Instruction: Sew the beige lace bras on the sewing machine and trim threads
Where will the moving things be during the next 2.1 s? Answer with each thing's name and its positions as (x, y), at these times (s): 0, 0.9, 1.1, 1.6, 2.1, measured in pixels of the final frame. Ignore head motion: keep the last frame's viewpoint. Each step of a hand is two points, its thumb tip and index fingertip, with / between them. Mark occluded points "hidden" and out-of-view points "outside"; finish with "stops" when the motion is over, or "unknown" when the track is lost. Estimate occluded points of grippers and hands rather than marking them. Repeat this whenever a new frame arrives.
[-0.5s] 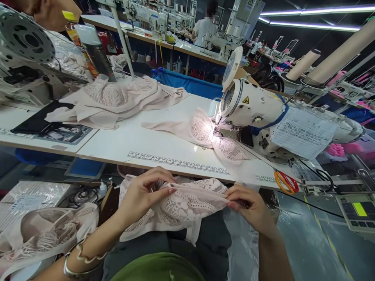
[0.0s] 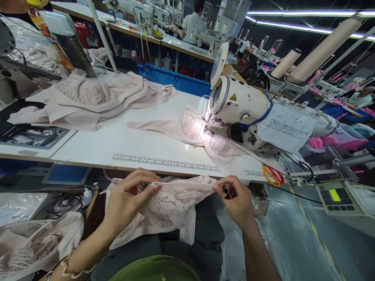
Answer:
small black thread snips: (229, 191) (223, 196) (222, 199) (225, 194) (226, 198)
left hand: (159, 184)/(160, 185) (198, 194)/(190, 205) (196, 192)/(188, 202) (195, 200)/(184, 204) (205, 193)/(201, 202)
right hand: (214, 184)/(217, 186) (203, 202)/(210, 192) (207, 200)/(213, 195) (209, 192)/(216, 195) (211, 189)/(216, 188)

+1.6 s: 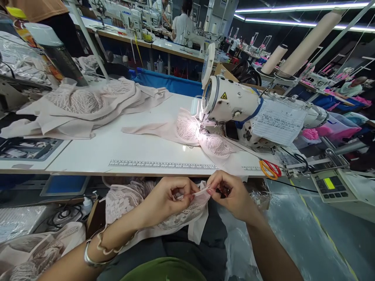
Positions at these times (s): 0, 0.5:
left hand: (192, 199)/(182, 204) (203, 192)/(199, 201)

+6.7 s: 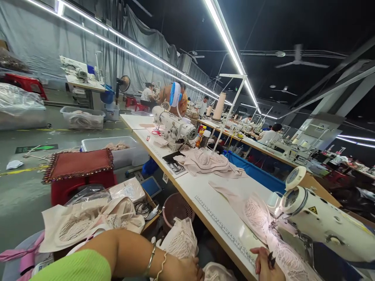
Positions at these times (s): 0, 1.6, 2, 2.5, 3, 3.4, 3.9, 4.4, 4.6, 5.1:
beige lace bra: (193, 258) (193, 274) (194, 272) (196, 273) (198, 270) (196, 273) (199, 278) stops
small black thread snips: (271, 261) (272, 263) (270, 259) (269, 261) (269, 259) (266, 255) (275, 265) (281, 260) (282, 259) (286, 256)
left hand: outside/(202, 279) outside outside/(198, 279) outside/(199, 277) outside/(198, 278) outside/(198, 280) (211, 276)/(206, 269) (259, 232)/(261, 235) (259, 230)/(259, 234) (261, 228)/(267, 233)
right hand: (261, 245)/(253, 252) (266, 246)/(260, 254) (264, 244)/(259, 253) (263, 244)/(257, 254) (261, 244)/(256, 254) (261, 243)/(255, 253) (269, 248)/(254, 247) (290, 249)/(294, 247) (291, 250)/(291, 252) (292, 257)/(274, 239)

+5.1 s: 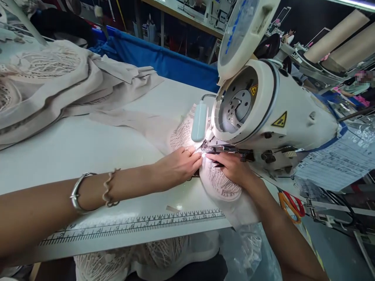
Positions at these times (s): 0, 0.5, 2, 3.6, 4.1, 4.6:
beige lace bra: (201, 158) (199, 158) (199, 162) (192, 164) (186, 155) (186, 151)
small black thread snips: (218, 165) (213, 165) hidden (214, 165) (215, 172) (215, 174)
left hand: (192, 164)/(199, 162) (187, 155)/(199, 158) (195, 172)/(203, 158) (199, 168)/(203, 167) (197, 160)/(202, 161) (192, 155)/(195, 162)
right hand: (222, 162)/(207, 155) (223, 165)/(205, 155) (213, 155)/(210, 153) (221, 166)/(204, 158) (221, 163)/(205, 163) (217, 163)/(204, 164)

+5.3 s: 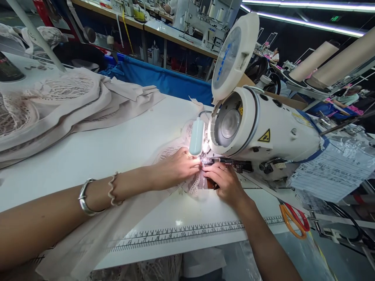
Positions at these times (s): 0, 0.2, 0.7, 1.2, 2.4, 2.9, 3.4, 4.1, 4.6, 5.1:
beige lace bra: (183, 160) (183, 159) (181, 154) (181, 154) (151, 156) stops
beige lace bra: (44, 101) (44, 101) (44, 101) (44, 101) outside hidden hidden hidden hidden hidden
small black thread snips: (214, 186) (215, 185) (216, 186) (218, 187) (219, 199) (214, 228) outside (197, 223) (188, 221) (197, 225)
left hand: (189, 167)/(190, 177) (191, 168)/(194, 176) (196, 176)/(198, 182) (189, 171)/(203, 175) (86, 122)/(80, 107) outside unknown
right hand: (217, 175)/(203, 176) (218, 174)/(202, 173) (213, 175)/(204, 177) (215, 175)/(207, 182) (217, 196)/(210, 190) unknown

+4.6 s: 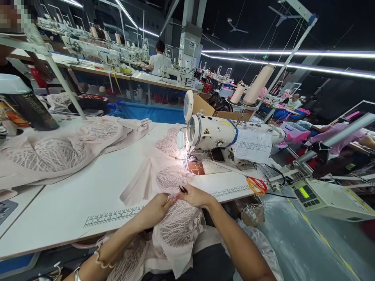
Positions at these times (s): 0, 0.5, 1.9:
beige lace bra: (177, 226) (177, 223) (185, 215)
left hand: (181, 195)/(168, 206) (162, 176)/(172, 183) unknown

